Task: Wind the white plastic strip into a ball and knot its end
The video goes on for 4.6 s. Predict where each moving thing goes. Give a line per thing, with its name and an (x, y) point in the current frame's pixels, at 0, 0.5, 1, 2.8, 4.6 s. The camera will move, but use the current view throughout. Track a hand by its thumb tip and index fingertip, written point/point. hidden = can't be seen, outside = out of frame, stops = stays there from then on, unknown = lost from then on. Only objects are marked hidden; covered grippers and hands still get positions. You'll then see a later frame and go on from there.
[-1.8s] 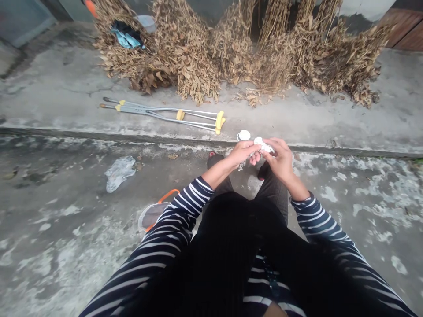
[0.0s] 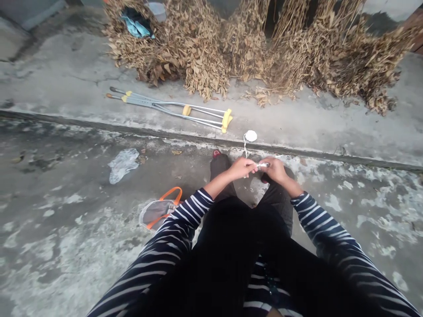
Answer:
knotted end of white strip: (262, 165) (261, 157) (260, 151) (256, 139) (250, 146)
left hand: (255, 167)/(256, 173) (257, 170)/(254, 175) (256, 156)/(254, 161) (250, 147)/(248, 151) (248, 150)/(246, 149)
right hand: (257, 165)/(260, 165) (260, 157)/(262, 157) (259, 151)/(261, 150) unknown

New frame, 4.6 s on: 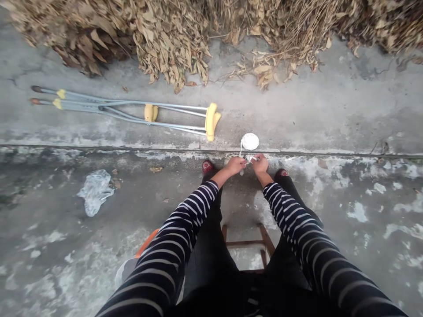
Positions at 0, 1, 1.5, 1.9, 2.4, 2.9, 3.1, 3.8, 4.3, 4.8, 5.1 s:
white ball of plastic strip: (250, 141) (250, 141) (250, 141) (250, 141) (250, 144) (249, 142) (242, 136) (245, 188) (245, 283) outside (295, 303)
knotted end of white strip: (251, 158) (252, 153) (251, 143) (254, 146) (257, 149) (264, 143) (284, 138) (320, 162) (354, 184) (292, 277) (336, 271)
left hand: (248, 166)/(246, 165) (252, 156)/(250, 154) (251, 152)/(249, 150) (243, 145)/(243, 137) (251, 148)/(247, 139) (247, 141)/(244, 140) (239, 135)/(235, 136) (235, 169)/(232, 152) (229, 222)/(227, 183) (290, 273)/(270, 204) (275, 247)/(264, 203)
right hand: (250, 160)/(251, 159) (251, 151)/(253, 152) (251, 144)/(251, 142) unknown

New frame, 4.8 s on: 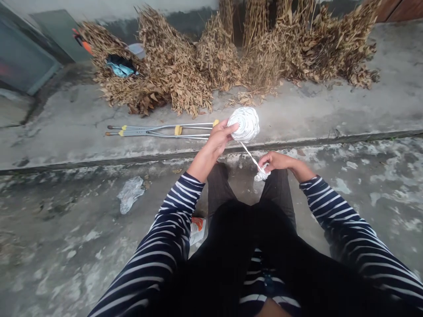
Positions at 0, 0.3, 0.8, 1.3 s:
white ball of plastic strip: (243, 124) (244, 135) (251, 148) (243, 146)
knotted end of white strip: (262, 173) (271, 148) (265, 149) (261, 144)
left hand: (239, 123)/(237, 120) (242, 135)/(239, 132) (247, 150)/(245, 144) (238, 148)/(238, 142)
right hand: (262, 173)/(260, 170) (269, 150)/(272, 145) (261, 147)/(264, 145) (262, 147)/(266, 145)

